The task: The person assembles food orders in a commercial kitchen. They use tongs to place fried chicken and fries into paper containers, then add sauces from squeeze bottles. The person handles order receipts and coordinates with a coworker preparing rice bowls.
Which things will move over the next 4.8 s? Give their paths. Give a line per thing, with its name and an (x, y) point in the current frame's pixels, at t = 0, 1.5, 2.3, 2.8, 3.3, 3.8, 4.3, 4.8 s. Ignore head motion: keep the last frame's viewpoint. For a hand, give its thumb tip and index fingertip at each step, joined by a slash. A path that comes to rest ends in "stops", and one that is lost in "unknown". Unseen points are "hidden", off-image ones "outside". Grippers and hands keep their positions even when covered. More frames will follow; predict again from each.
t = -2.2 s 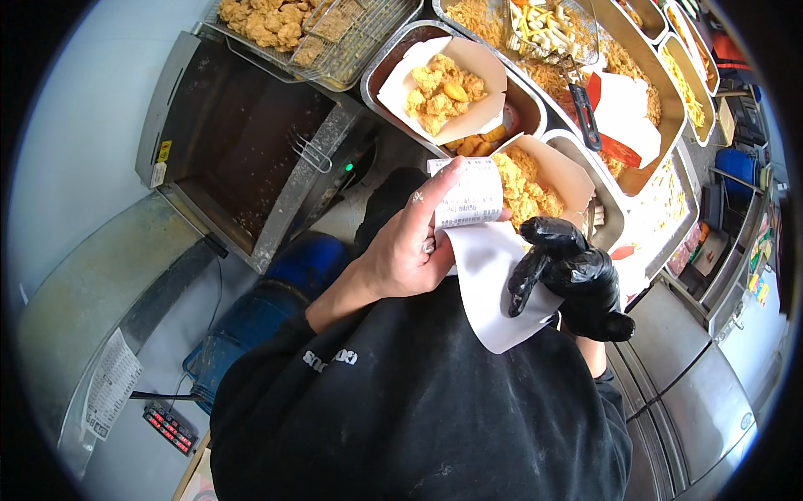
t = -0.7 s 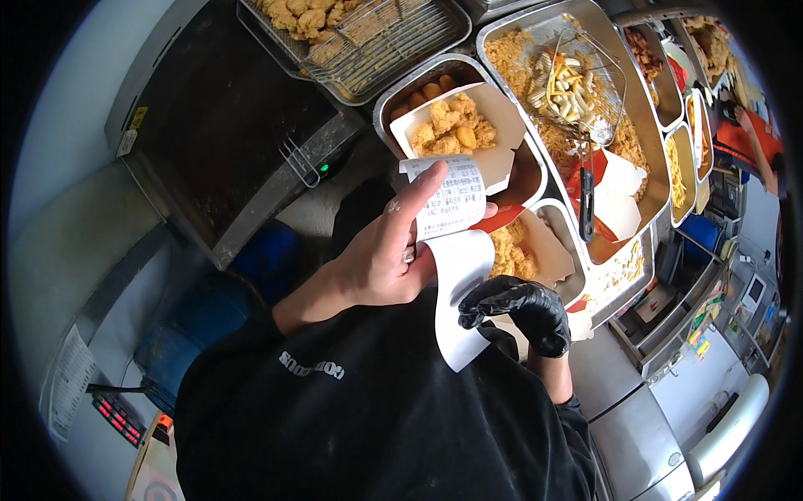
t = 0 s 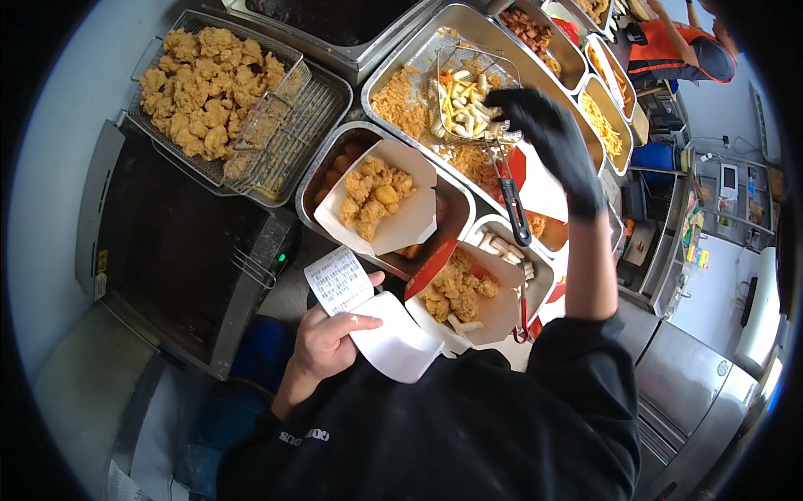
bunch of order receipts: (394, 338) (377, 335) (404, 356) (405, 355) (413, 364) (457, 370) (495, 312) (522, 339)
single order receipt: (339, 281) (321, 283) (353, 296) (355, 296) (367, 297) (409, 303) (466, 309) (403, 256)
handful of white rice cake sticks: hidden (468, 112) (409, 182) (405, 156) (383, 190) (383, 190) (383, 190) hidden
left hand: (363, 321)/(378, 320) (336, 325)/(355, 319) (362, 337)/(384, 337) (373, 335)/(383, 338) (371, 345)/(392, 345) (417, 338)/(439, 331) (453, 347)/(472, 336) (404, 214)/(406, 187)
right hand: (504, 122)/(490, 107) (470, 118)/(467, 107) (411, 187)/(394, 169) (412, 166)/(403, 148) (506, 131)/(501, 100) (561, 318)/(516, 271) (559, 296)/(541, 262) (597, 293)/(569, 258)

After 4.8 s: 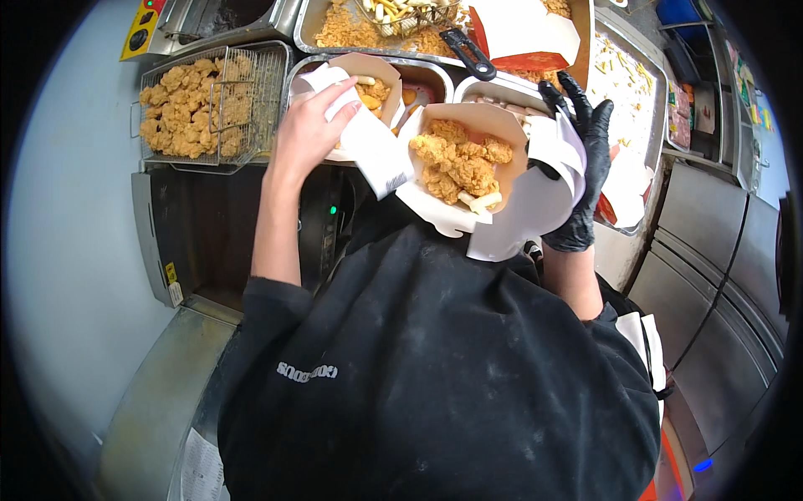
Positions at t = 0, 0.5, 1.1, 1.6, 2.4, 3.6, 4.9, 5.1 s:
bunch of order receipts: (542, 198) (537, 208) (508, 166) (511, 192) (507, 224) (486, 220) (491, 179) (495, 178)
single order receipt: (373, 147) (375, 117) stops
left hand: (352, 108)/(349, 86) (346, 131)/(329, 122) (502, 191)/(481, 204) (509, 194)/(508, 175) (486, 225)/(456, 148) (471, 219)/(438, 164) (480, 211)/(472, 205) (483, 209)/(473, 206)
right hand: (612, 106)/(561, 80) (606, 123)/(565, 97) (583, 114)/(560, 92) (630, 157)/(620, 118) (574, 278)/(587, 213) (554, 274)/(565, 195) (544, 173)/(570, 121) (551, 171)/(585, 119)

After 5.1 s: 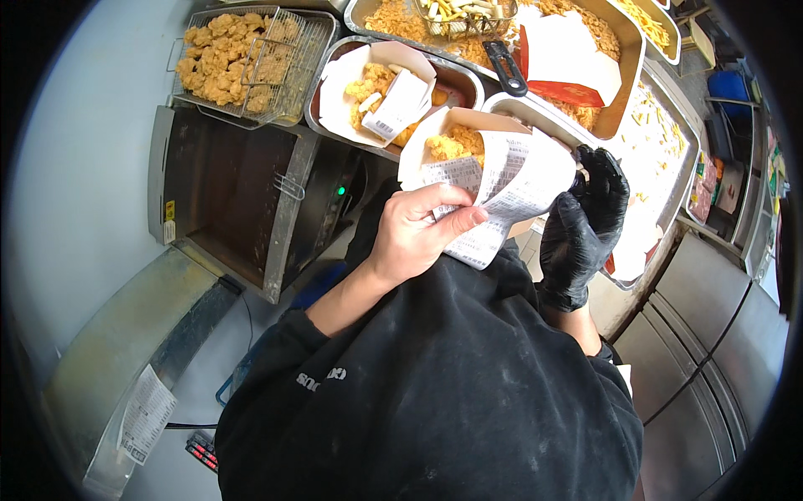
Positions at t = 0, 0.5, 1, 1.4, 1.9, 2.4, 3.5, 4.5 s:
bunch of order receipts: (499, 190) (495, 188) (490, 179) (486, 180) (485, 176) (491, 188) (414, 209) (294, 175)
left hand: (480, 218)/(471, 212) (478, 220)/(460, 158) (472, 197)/(482, 177) (480, 212)/(487, 193) (483, 211)/(484, 195) (503, 237)/(492, 215) (424, 239)/(423, 241) (308, 200)/(298, 193)
right hand: (557, 197)/(604, 154) (584, 203)/(619, 157) (586, 214)/(630, 169) (577, 205)/(626, 166) (574, 215)/(625, 175) (572, 222)/(625, 182) (598, 110)/(610, 90) (230, 24)/(212, 28)

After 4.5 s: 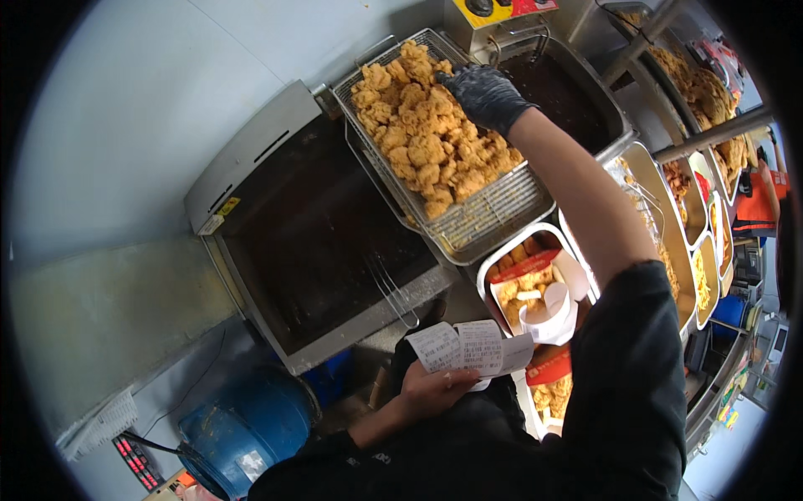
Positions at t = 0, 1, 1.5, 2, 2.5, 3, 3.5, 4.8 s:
bunch of order receipts: (472, 349) (414, 326) (470, 334) (485, 349) (477, 342) (442, 321) (438, 321) (466, 335)
handful of fried chicken pieces: hidden (418, 46) (673, 262) (633, 322) hidden hidden hidden hidden
handful of fried chicken pieces: hidden hidden hidden hidden hidden (404, 101) (469, 91) hidden
left hand: (475, 380)/(475, 374) (421, 350)/(408, 344) (468, 360)/(456, 357) (480, 370)/(471, 369) (483, 373)/(477, 369) (452, 353)/(449, 343) (448, 353)/(442, 343) (470, 368)/(466, 361)
right hand: (466, 93)/(443, 72) (419, 47)/(423, 44) (679, 258)/(676, 238) (649, 312)/(649, 311) (600, 150)/(593, 115) (440, 109)/(396, 108) (471, 108)/(453, 81) (555, 128)/(550, 96)

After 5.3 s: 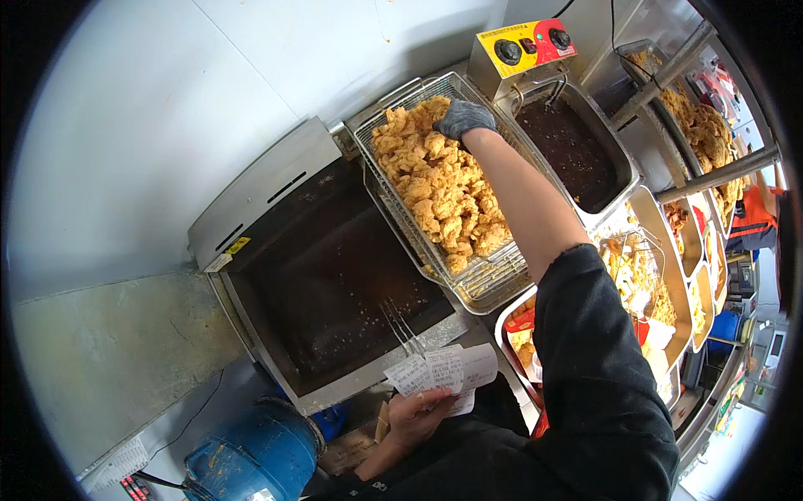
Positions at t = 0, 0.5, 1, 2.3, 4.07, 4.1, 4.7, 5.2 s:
bunch of order receipts: (443, 373) (450, 369) (455, 364) (491, 377) (444, 367) (444, 371) (462, 377) (468, 375)
handful of fried chicken pieces: (439, 115) (470, 113) (429, 112) hidden hidden hidden hidden hidden
handful of fried chicken pieces: hidden hidden hidden hidden (544, 151) (577, 170) hidden hidden
left hand: (453, 400)/(448, 392) (460, 397)/(456, 387) (464, 391)/(460, 382) (493, 404)/(487, 399) (451, 398)/(444, 392) (450, 399)/(441, 395) (460, 404)/(451, 402) (476, 406)/(474, 396)
right hand: (442, 120)/(451, 116) (464, 103)/(463, 110) (417, 123)/(434, 118) (676, 288)/(677, 278) (543, 145)/(538, 125) (576, 166)/(570, 143) (673, 322)/(682, 311) (461, 177)/(438, 158)

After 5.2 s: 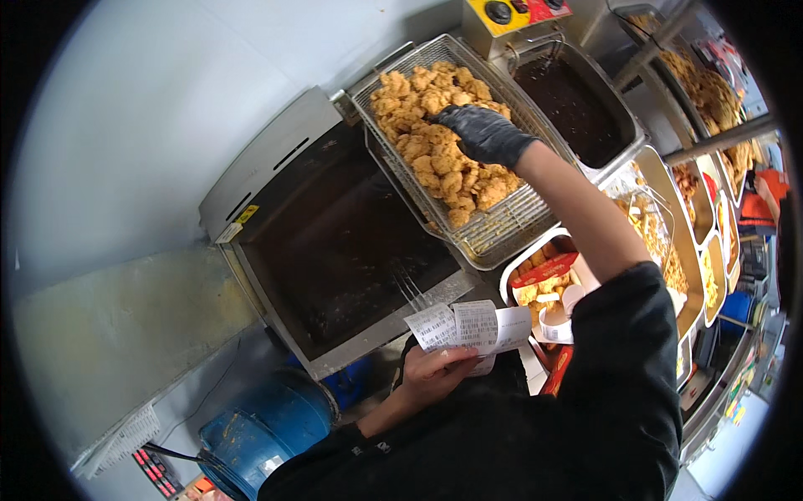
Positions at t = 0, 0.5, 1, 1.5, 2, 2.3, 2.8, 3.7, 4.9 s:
bunch of order receipts: (469, 328) (454, 324) (428, 322) (456, 323) (491, 331) (503, 332) (509, 322) (487, 311) (484, 320)
handful of fried chicken pieces: hidden (434, 85) (388, 85) (533, 95) (649, 320) hidden hidden hidden hidden
handful of fried chicken pieces: hidden hidden hidden hidden hidden hidden (453, 147) (477, 108) (681, 170)
left hand: (478, 361)/(475, 350) (465, 353)/(461, 344) (439, 349)/(428, 342) (461, 355)/(450, 351) (485, 354)/(479, 347) (502, 359)/(496, 351) (511, 353)/(511, 343) (493, 341)/(492, 327) (479, 342)/(468, 333)
right hand: (459, 134)/(435, 117) (436, 90)/(427, 68) (385, 82)/(398, 82) (541, 76)/(524, 80) (660, 306)/(659, 314) (698, 257)/(704, 243) (468, 160)/(452, 131) (472, 87)/(460, 89) (688, 169)/(676, 140)

